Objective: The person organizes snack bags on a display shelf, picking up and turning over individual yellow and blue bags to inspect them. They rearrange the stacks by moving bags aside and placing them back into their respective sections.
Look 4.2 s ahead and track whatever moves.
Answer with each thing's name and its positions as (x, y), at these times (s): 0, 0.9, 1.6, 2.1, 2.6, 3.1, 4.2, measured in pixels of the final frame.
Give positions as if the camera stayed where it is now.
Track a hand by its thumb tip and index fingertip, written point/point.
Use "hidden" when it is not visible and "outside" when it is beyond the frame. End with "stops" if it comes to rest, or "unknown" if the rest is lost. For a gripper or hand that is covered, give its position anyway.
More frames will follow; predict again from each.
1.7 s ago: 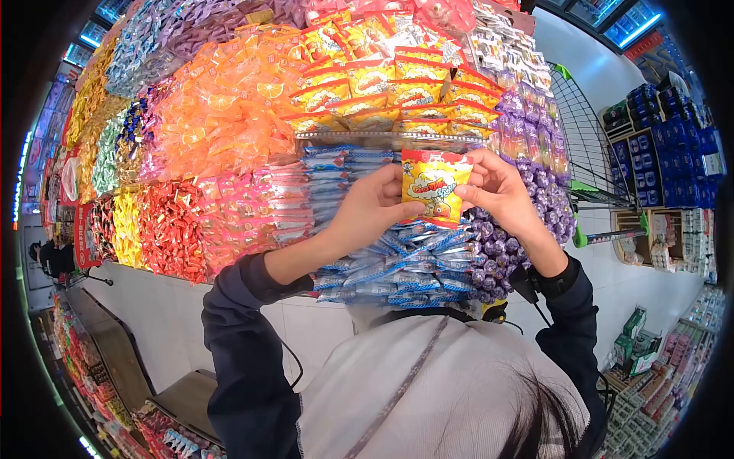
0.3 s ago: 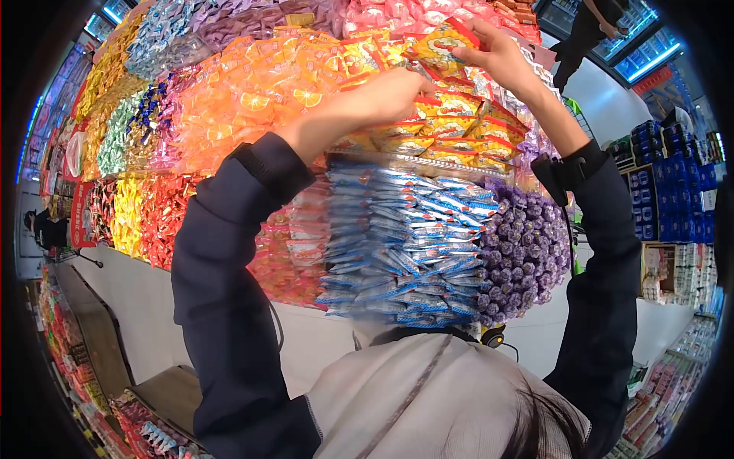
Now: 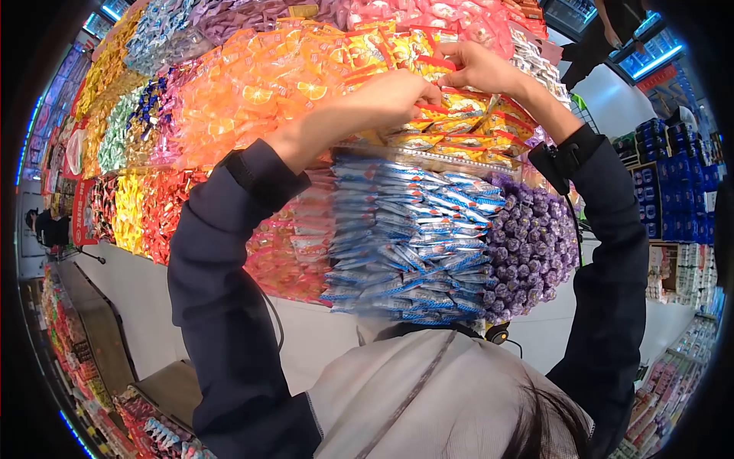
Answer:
yellow snack bag with red edges: (436, 72) (427, 100) (416, 109) (418, 110) (418, 110) hidden hidden
yellow snack bag with red edges: hidden (444, 52) (444, 52) (444, 52) (441, 53) (494, 147) (544, 58)
left hand: (417, 111)/(432, 105) (417, 115)/(416, 116) (405, 114)/(402, 101) (409, 118)/(409, 101) (409, 119)/(410, 102) (437, 130)/(446, 118) (464, 50)/(467, 33)
right hand: (440, 82)/(433, 69) (428, 108)/(421, 108) (430, 110)/(426, 102) (434, 60)/(425, 56) (449, 50)/(444, 39) (520, 156)/(535, 157) (550, 70)/(549, 60)

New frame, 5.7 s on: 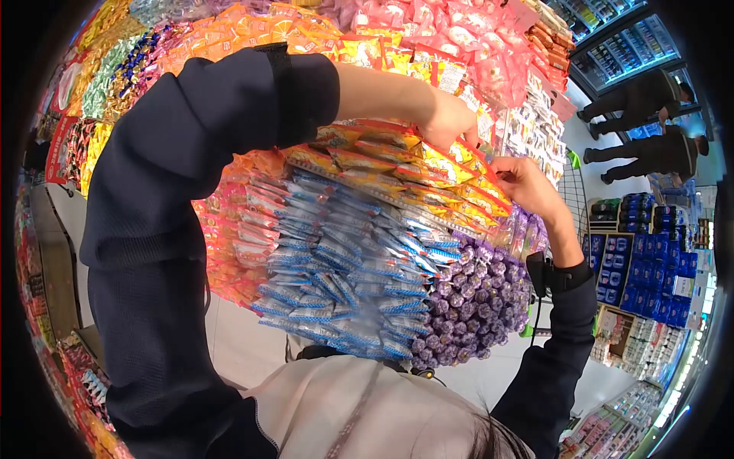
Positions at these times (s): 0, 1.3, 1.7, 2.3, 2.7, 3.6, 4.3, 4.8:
yellow snack bag with red edges: hidden (595, 208) (458, 353) (402, 348) (401, 357) (488, 328) (583, 149) (506, 103)
left hand: (440, 156)/(465, 153) (512, 182)/(502, 159) (415, 339)/(432, 315) (375, 340)/(385, 321) (370, 338)/(376, 324) (447, 318)/(452, 300) (461, 141)/(457, 110) (460, 163)/(481, 146)
right hand: (492, 182)/(488, 179) (614, 185)/(617, 172) (499, 276)/(467, 254) (429, 329)/(423, 297) (416, 345)/(427, 313) (492, 323)/(505, 290) (578, 147)/(576, 133) (505, 104)/(502, 85)

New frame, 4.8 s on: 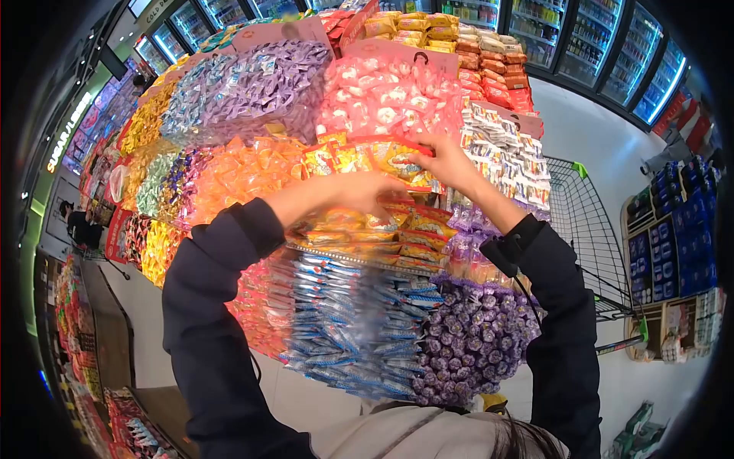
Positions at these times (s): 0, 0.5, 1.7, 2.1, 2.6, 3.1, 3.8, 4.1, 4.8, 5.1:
yellow snack bag with red edges: (401, 160) (397, 188) (382, 202) hidden hidden hidden hidden hidden hidden hidden
yellow snack bag with red edges: hidden hidden (340, 164) (374, 249) (373, 254) (375, 266) (384, 277) (373, 269) (344, 158) (342, 177)
left hand: (389, 219)/(407, 199) (376, 220)/(386, 201) (333, 159)/(331, 151) (350, 281)/(353, 277) (350, 268)/(352, 242) (357, 269)/(363, 253) (363, 280)/(367, 261) (353, 272)/(355, 250) (323, 203)/(329, 192) (320, 201)/(330, 198)
right hand: (411, 159)/(408, 145) (394, 197)/(399, 195) (414, 145)/(407, 144) (387, 211)/(377, 214) (387, 237)/(388, 233) (385, 241)/(389, 242) (378, 251)/(383, 252) (376, 265)/(370, 250) (348, 155)/(343, 135) (347, 181)/(341, 171)

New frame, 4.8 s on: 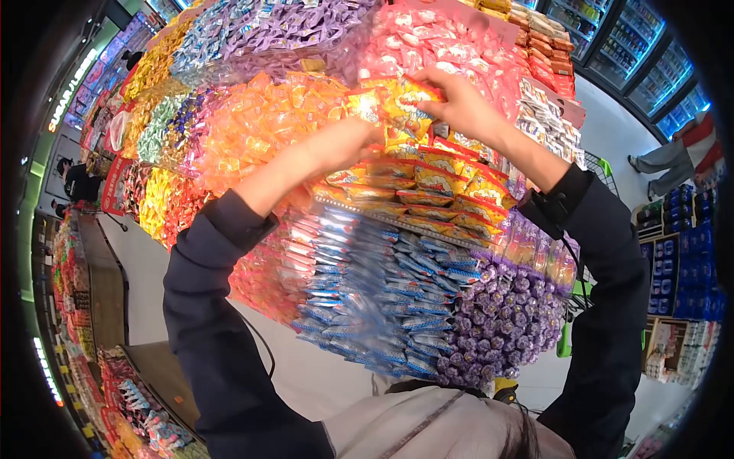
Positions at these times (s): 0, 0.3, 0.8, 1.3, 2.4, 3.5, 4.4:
yellow snack bag with red edges: (407, 106) (399, 127) (388, 152) (385, 157) (383, 157) hidden hidden
yellow snack bag with red edges: hidden hidden (393, 110) (393, 110) (393, 110) (395, 117) (454, 262)
left hand: (370, 154)/(378, 142) (367, 152)/(378, 149) (357, 152)/(365, 155) (358, 156)/(364, 149) (372, 152)/(380, 146) (367, 154)/(377, 149) (428, 266)/(433, 227)
right hand: (414, 102)/(409, 79) (405, 132)/(397, 120) (404, 161)/(390, 148) (402, 165)/(390, 152) (406, 157)/(392, 153) (409, 144)/(413, 130) (473, 244)/(475, 235)

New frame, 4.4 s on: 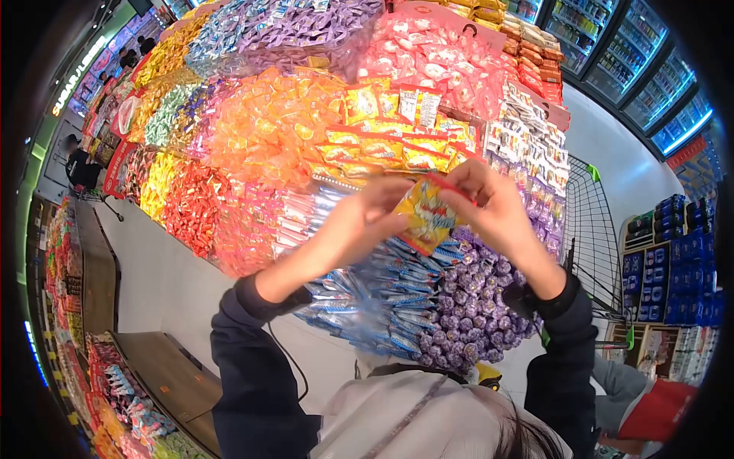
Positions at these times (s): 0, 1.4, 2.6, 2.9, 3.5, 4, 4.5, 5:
yellow snack bag with red edges: (429, 213) (434, 284) (417, 288) (420, 298) (425, 301) (421, 300) (420, 306) (422, 309)
left hand: (406, 215)/(411, 186) (412, 305)/(407, 280) (404, 301)/(405, 275) (390, 308)/(405, 285) (396, 312)/(406, 285) (395, 307)/(405, 286) (389, 314)/(405, 296) (392, 319)/(408, 297)
right hand: (444, 197)/(447, 191) (457, 259)/(452, 258) (467, 283)/(448, 269) (458, 286)/(439, 278) (464, 290)/(446, 284) (429, 279)/(425, 269) (428, 284)/(425, 277) (430, 288)/(428, 280)

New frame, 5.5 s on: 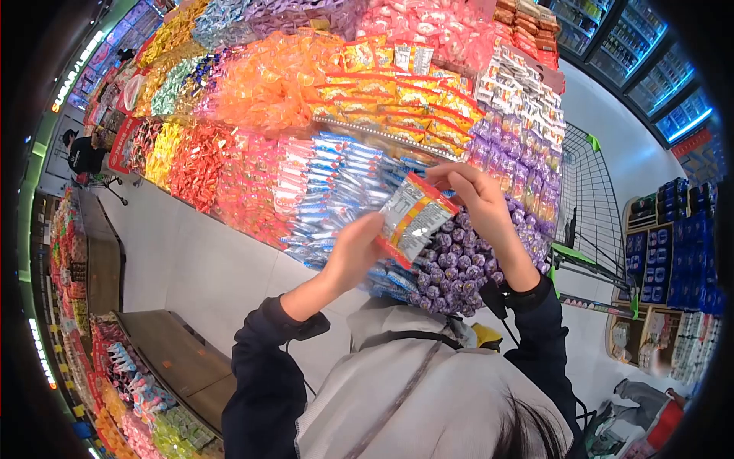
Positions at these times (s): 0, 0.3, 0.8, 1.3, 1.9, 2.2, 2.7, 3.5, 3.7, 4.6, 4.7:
yellow snack bag with red edges: (414, 220) (420, 222) (439, 99) (413, 44) (361, 65) (359, 74) hidden hidden hidden hidden hidden
left hand: (376, 216)/(398, 216) (390, 192)/(418, 205) (368, 71)/(369, 63) (374, 87)/(374, 79) (366, 90)/(366, 87) (355, 81)/(356, 77) (343, 77)/(345, 76) (351, 68)/(352, 55) (360, 71)/(363, 60) (356, 86)/(360, 87) (359, 82)/(360, 80)
right hand: (444, 184)/(431, 178) (453, 221)/(429, 209) (450, 95)/(447, 80) (416, 37)/(423, 34) (365, 74)/(364, 71) (357, 81)/(353, 79) (347, 81)/(345, 80) (358, 73)/(357, 68) (380, 87)/(376, 80) (485, 161)/(486, 150) (485, 161)/(485, 151)

